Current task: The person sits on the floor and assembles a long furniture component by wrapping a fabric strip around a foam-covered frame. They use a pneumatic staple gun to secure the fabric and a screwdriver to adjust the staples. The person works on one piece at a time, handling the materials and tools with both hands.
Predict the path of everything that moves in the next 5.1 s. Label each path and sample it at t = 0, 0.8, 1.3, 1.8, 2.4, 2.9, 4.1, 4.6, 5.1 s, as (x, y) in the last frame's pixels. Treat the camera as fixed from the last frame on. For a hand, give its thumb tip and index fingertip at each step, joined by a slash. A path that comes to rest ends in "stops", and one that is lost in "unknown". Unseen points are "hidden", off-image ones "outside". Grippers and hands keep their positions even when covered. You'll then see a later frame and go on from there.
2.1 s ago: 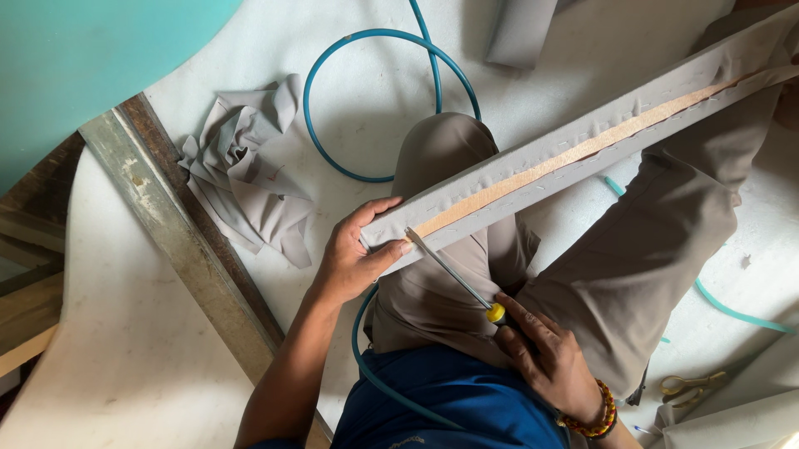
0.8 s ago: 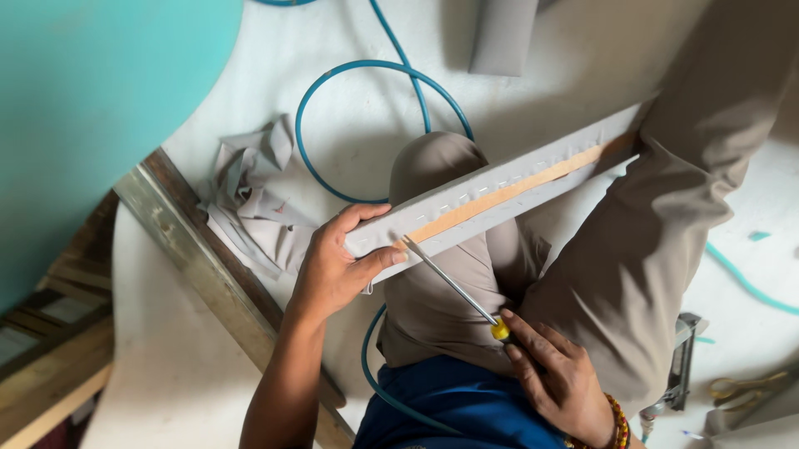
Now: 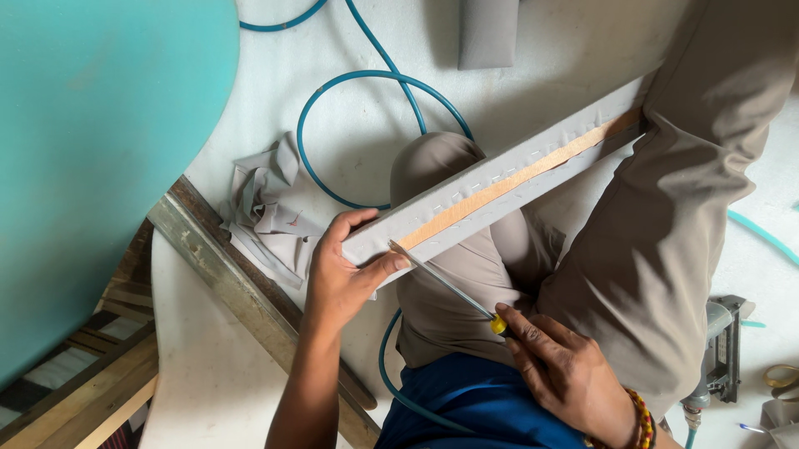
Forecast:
long grey fabric-wrapped padded board: (502, 185) (503, 180) (510, 175) (507, 181) (506, 158) (515, 135) (519, 126) (511, 131) (530, 141)
yellow and black screwdriver: (476, 307) (464, 307) (463, 305) (476, 308) (469, 314) (452, 298) (458, 267) (461, 296) (549, 267)
left hand: (405, 258)/(376, 217) (406, 247)/(375, 230) (407, 244)/(375, 227) (409, 250)/(365, 224) (402, 246)/(360, 234) (395, 239)/(356, 231) (363, 225)/(357, 218) (365, 224)/(357, 214) (403, 273)/(384, 235)
right hand: (514, 352)/(501, 307) (493, 344)/(486, 304) (490, 344)/(481, 302) (506, 355)/(499, 308) (499, 356)/(489, 312) (479, 336)/(475, 296) (483, 287)/(487, 270) (486, 306)/(466, 326) (533, 298)/(535, 288)

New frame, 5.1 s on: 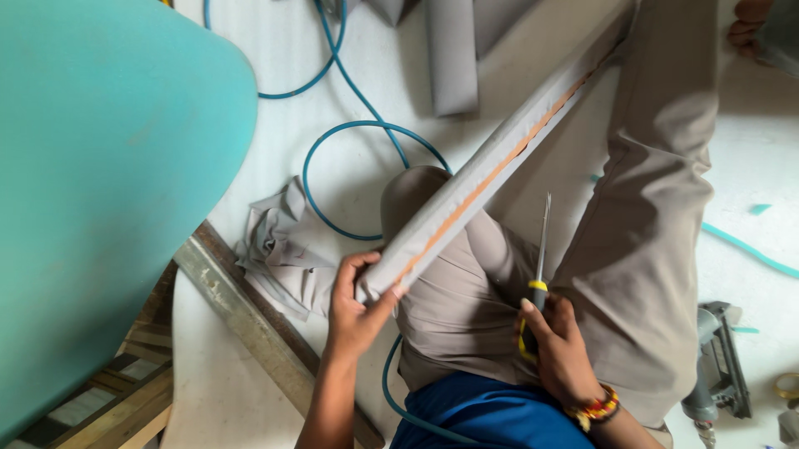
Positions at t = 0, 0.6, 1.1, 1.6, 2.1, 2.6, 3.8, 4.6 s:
long grey fabric-wrapped padded board: (502, 160) (534, 178) (539, 178) (530, 188) (518, 196) (522, 199) (533, 218) (531, 215)
yellow and black screwdriver: (539, 274) hidden hidden (572, 201) stops
grey and red pneumatic staple gun: (717, 362) (717, 362) (717, 362) (717, 362) (717, 362) (717, 362) (699, 397) (797, 394)
left hand: (401, 289)/(380, 256) (490, 334)/(468, 273) (511, 372)/(483, 280) (454, 284)/(508, 282) (460, 280)/(517, 295) (487, 304)/(488, 262) (507, 350)/(487, 260) (497, 357)/(479, 261)
right hand: (529, 306)/(531, 298) (543, 228)/(556, 200) (543, 185)/(549, 174) (507, 204)/(548, 178) (500, 211)/(544, 180) (551, 270)/(578, 225) outside/(713, 420) (745, 438)/(754, 395)

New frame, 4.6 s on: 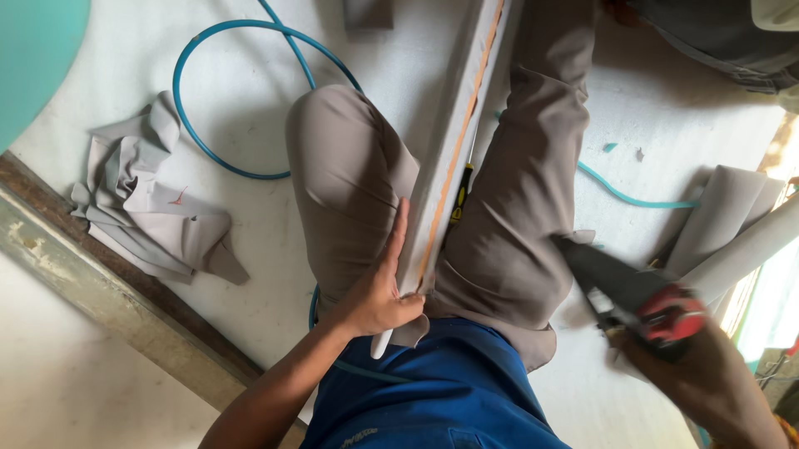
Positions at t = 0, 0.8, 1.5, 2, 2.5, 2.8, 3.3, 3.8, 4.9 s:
long grey fabric-wrapped padded board: (452, 147) (428, 114) (436, 146) (465, 178) (504, 188) (544, 191) (572, 187) (559, 200) (442, 138)
grey and red pneumatic staple gun: (637, 299) (602, 291) stops
left hand: (414, 296)/(397, 197) (403, 283)/(374, 226) (383, 296)/(347, 242) (422, 314)/(441, 284) (498, 297)/(488, 245) (532, 292)/(551, 265) (575, 294)/(608, 274) (554, 267)/(586, 218) (410, 211)/(413, 149)
right hand: (603, 338)/(609, 304) (600, 246)/(599, 245) (392, 323)/(368, 302) (487, 185)/(470, 166) (534, 166)/(519, 135) (579, 175)/(551, 146) (591, 189)/(558, 173) (591, 201)/(556, 211) (482, 201)/(478, 180)

